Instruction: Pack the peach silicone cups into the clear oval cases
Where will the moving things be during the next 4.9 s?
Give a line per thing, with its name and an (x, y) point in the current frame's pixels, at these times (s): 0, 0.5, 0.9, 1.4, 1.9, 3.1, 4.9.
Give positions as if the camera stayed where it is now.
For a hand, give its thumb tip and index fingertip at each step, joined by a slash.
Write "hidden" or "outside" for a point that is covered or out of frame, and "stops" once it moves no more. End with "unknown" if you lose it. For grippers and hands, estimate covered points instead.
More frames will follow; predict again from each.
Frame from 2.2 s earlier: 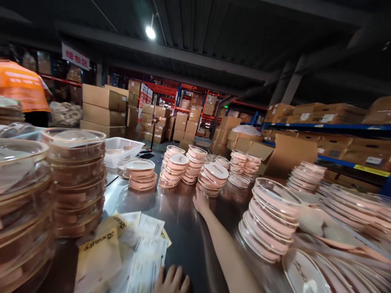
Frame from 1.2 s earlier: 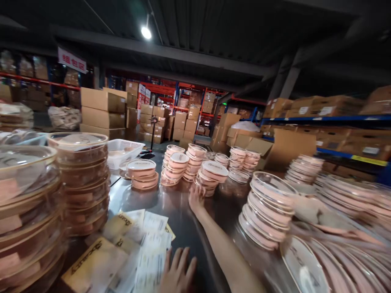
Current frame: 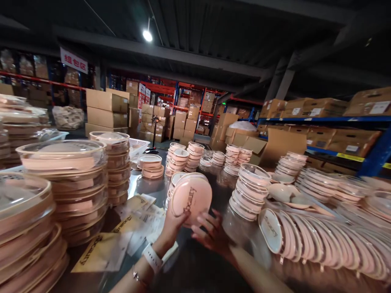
clear oval zip case: (191, 198) (195, 209) (195, 210) (196, 220) (206, 226) (207, 223) (193, 208)
left hand: (186, 208)/(178, 193) (191, 230)/(200, 219) (197, 237)/(206, 222) (194, 230)/(202, 217) (190, 221)/(186, 202) (183, 228)/(191, 224) (175, 217)/(190, 214)
right hand: (200, 227)/(196, 223) (202, 230)/(203, 232) (201, 235)/(200, 236) (209, 235)/(204, 236) (195, 237)/(202, 253) unknown

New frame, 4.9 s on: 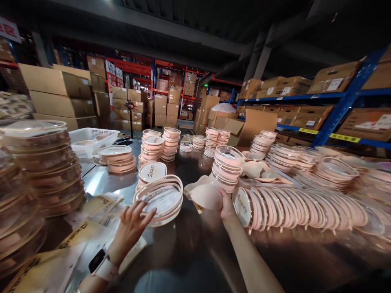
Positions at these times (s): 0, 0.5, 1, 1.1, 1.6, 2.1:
clear oval zip case: (159, 201) (187, 202) stops
pair of peach silicone cups: (205, 194) (176, 217) (150, 211) (135, 207) (167, 243) (166, 249)
yellow and white beauty card: hidden hidden (168, 234) (181, 229) (191, 188) (178, 199)
left hand: (142, 213)/(158, 207) (174, 238)/(167, 208) (142, 209)/(144, 200) (129, 204)/(134, 199) (158, 208)/(171, 214) (154, 211)/(176, 213)
right hand: (216, 187)/(215, 187) (190, 212)/(182, 205) (177, 216)/(176, 212) (183, 210)/(183, 204) (200, 194)/(204, 188) (187, 207)/(184, 197)

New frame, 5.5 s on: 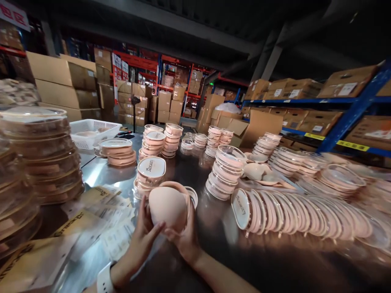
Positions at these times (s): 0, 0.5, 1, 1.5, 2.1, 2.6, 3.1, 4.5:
clear oval zip case: (190, 198) (190, 198) (190, 198) (184, 213) (166, 216) (176, 216) (174, 216) (175, 201)
pair of peach silicone cups: (168, 207) (162, 213) (185, 200) (206, 185) (191, 202) hidden hidden hidden
left hand: (164, 217)/(146, 195) (151, 204)/(154, 199) (161, 211)/(163, 196) (176, 223)/(185, 221) (156, 218)/(166, 192) (164, 226)/(165, 196) (163, 220)/(163, 195) (166, 217)/(146, 192)
right hand: (174, 225)/(186, 197) (160, 235)/(172, 205) (196, 210)/(192, 191) (215, 190)/(207, 185) (198, 217)/(195, 192) (192, 209)/(188, 212) (180, 219)/(170, 213) (177, 213)/(168, 225)

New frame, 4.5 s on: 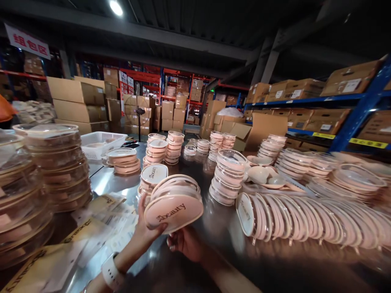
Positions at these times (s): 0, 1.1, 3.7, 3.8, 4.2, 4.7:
left hand: (166, 221)/(147, 197) (172, 225)/(177, 220) (156, 194)/(153, 177) unknown

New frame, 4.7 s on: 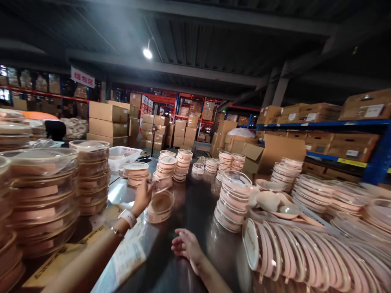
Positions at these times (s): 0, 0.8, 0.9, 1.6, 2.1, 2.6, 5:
clear oval zip case: (159, 187) (174, 214) (173, 212) (172, 220) (167, 224) (164, 220) (162, 209)
left hand: (155, 183)/(152, 186) (166, 231)/(160, 210) (164, 232)/(159, 205) (159, 231)/(158, 208) (153, 225)/(157, 212) (152, 214)/(153, 206) (158, 232)/(163, 213)
right hand: (179, 229)/(175, 232) (185, 231)/(175, 229) (181, 234)/(174, 235) (181, 232)/(174, 243) (188, 223)/(194, 240) (195, 219)/(190, 228) (183, 227)/(179, 229)

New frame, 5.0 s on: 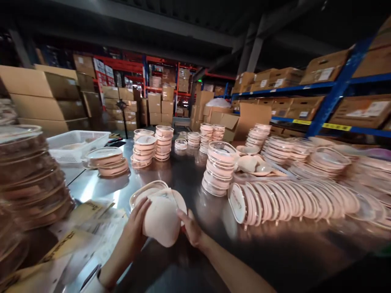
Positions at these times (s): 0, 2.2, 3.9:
clear oval zip case: (139, 205) (139, 205) (168, 203)
pair of peach silicone cups: (165, 216) (267, 127) (257, 162)
left hand: (149, 220)/(151, 201) (140, 221)/(147, 216) (162, 219)/(151, 192)
right hand: (176, 209)/(172, 209) (270, 143)/(271, 140) (166, 217)/(158, 228)

